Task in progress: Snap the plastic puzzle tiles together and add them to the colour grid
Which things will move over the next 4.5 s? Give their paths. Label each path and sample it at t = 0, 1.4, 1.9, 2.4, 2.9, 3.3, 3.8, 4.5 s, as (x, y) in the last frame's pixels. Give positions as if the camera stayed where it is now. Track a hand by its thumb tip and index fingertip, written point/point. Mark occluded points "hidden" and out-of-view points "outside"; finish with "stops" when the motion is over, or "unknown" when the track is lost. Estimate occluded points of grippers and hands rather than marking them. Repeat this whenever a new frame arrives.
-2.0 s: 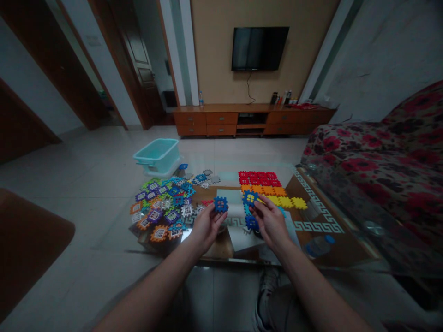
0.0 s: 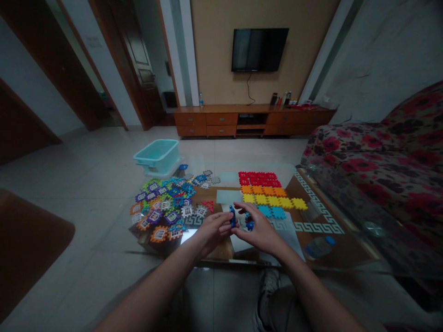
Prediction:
dark blue puzzle tile: (233, 218) (234, 222) (234, 222) (233, 223) (232, 221) (224, 211) stops
dark blue puzzle tile with window: (234, 218) (235, 222) (235, 222) (235, 223) (233, 221) (225, 212) stops
right hand: (237, 228)/(233, 205) (238, 231)/(231, 214) (239, 231)/(232, 214) (238, 232)/(232, 215) (234, 231)/(232, 210) (231, 219)/(232, 220) (230, 219)/(227, 221) (229, 220)/(228, 221)

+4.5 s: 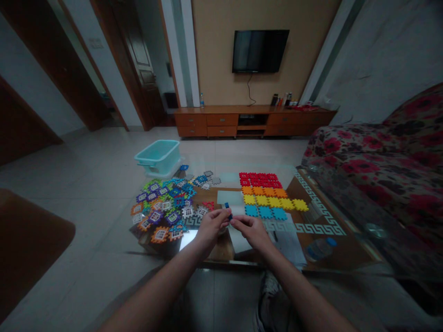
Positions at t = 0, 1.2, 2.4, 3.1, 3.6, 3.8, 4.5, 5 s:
dark blue puzzle tile: (228, 212) (228, 212) (249, 216) (270, 227) stops
dark blue puzzle tile with window: (228, 212) (229, 212) (250, 216) (270, 227) stops
right hand: (230, 221)/(229, 222) (230, 222)/(229, 223) (251, 219)/(253, 220) (270, 234)/(278, 235) stops

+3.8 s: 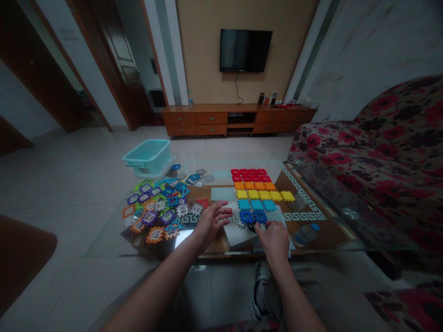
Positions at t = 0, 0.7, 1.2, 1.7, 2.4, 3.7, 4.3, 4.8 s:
dark blue puzzle tile with window: (172, 202) (172, 202) (172, 202) (172, 202) (172, 202) (174, 200) (175, 199) (180, 192)
left hand: (222, 201)/(227, 203) (225, 203)/(232, 205) (225, 204)/(233, 206) (226, 204)/(234, 207) (226, 205)/(234, 208) (175, 203)/(170, 196) (171, 205)/(170, 195) (185, 199)/(179, 189)
right hand: (260, 223)/(267, 224) (260, 223)/(267, 224) (259, 223)/(267, 225) (260, 223)/(267, 224) (259, 223)/(267, 224) (225, 229)/(227, 231) (220, 230)/(224, 231) (222, 226)/(224, 226)

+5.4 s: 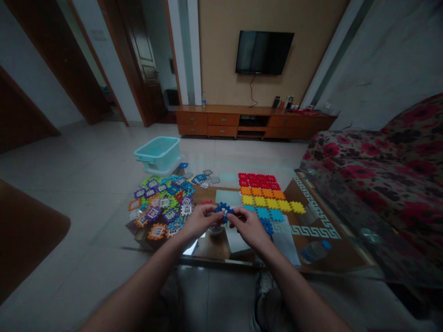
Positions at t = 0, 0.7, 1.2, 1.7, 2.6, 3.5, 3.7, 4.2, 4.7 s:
dark blue puzzle tile with window: (224, 212) (229, 213) (228, 211) (227, 212) (227, 214) (233, 209) stops
dark blue puzzle tile: hidden hidden (182, 201) (182, 201) (191, 190) (214, 210) (218, 209) stops
left hand: (226, 215)/(225, 214) (207, 200)/(208, 197) (185, 197)/(177, 193) (184, 197)/(178, 195) (192, 192)/(190, 189) (217, 213)/(214, 207) (214, 210)/(215, 207) (211, 201)/(215, 204) (214, 205)/(219, 204)
right hand: (227, 214)/(227, 217) (233, 209)/(233, 209) (231, 209)/(230, 210) (231, 210)/(230, 210) (230, 211)/(229, 212) (233, 208)/(234, 206) (232, 209)/(233, 207) (234, 206)/(236, 202) (232, 207)/(236, 205)

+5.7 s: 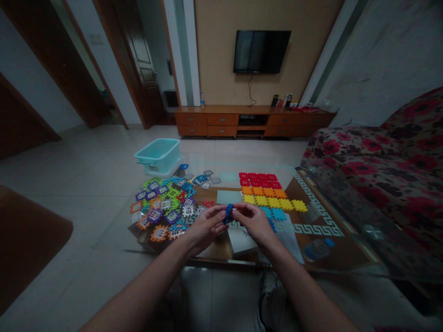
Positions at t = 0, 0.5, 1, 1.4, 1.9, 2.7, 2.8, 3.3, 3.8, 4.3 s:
left hand: (225, 213)/(225, 208) (223, 208)/(221, 208) (227, 214)/(223, 209) (228, 215)/(223, 210) (224, 209)/(226, 212) (226, 213)/(227, 215) stops
right hand: (231, 211)/(232, 207) (228, 223)/(226, 201) (229, 224)/(225, 204) (229, 224)/(225, 204) (230, 225)/(225, 206) (226, 226)/(224, 207) (226, 226)/(224, 207) (227, 226)/(223, 207) (225, 227)/(224, 207) (222, 228)/(224, 206)

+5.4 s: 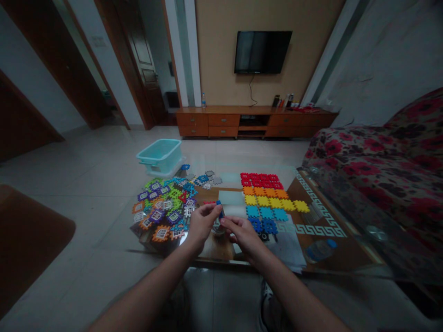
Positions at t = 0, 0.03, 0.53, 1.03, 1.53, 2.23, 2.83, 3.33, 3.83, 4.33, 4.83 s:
dark blue puzzle tile with window: (220, 209) (220, 209) (220, 209) (229, 208) (282, 216) (286, 229) stops
dark blue puzzle tile: (219, 209) (219, 209) (219, 209) (228, 208) (281, 216) (286, 229) stops
left hand: (223, 206)/(219, 207) (223, 206)/(220, 206) (223, 206)/(220, 206) (229, 203)/(229, 205) (231, 203)/(238, 205) (231, 201)/(243, 210) stops
right hand: (220, 219)/(218, 222) (220, 219)/(218, 221) (221, 218)/(220, 221) (228, 216)/(226, 220) (280, 225)/(286, 228) (286, 236)/(295, 238) (285, 235)/(294, 238) (285, 235)/(295, 238) (285, 235)/(294, 237) (285, 235)/(294, 238) (288, 240)/(296, 239)

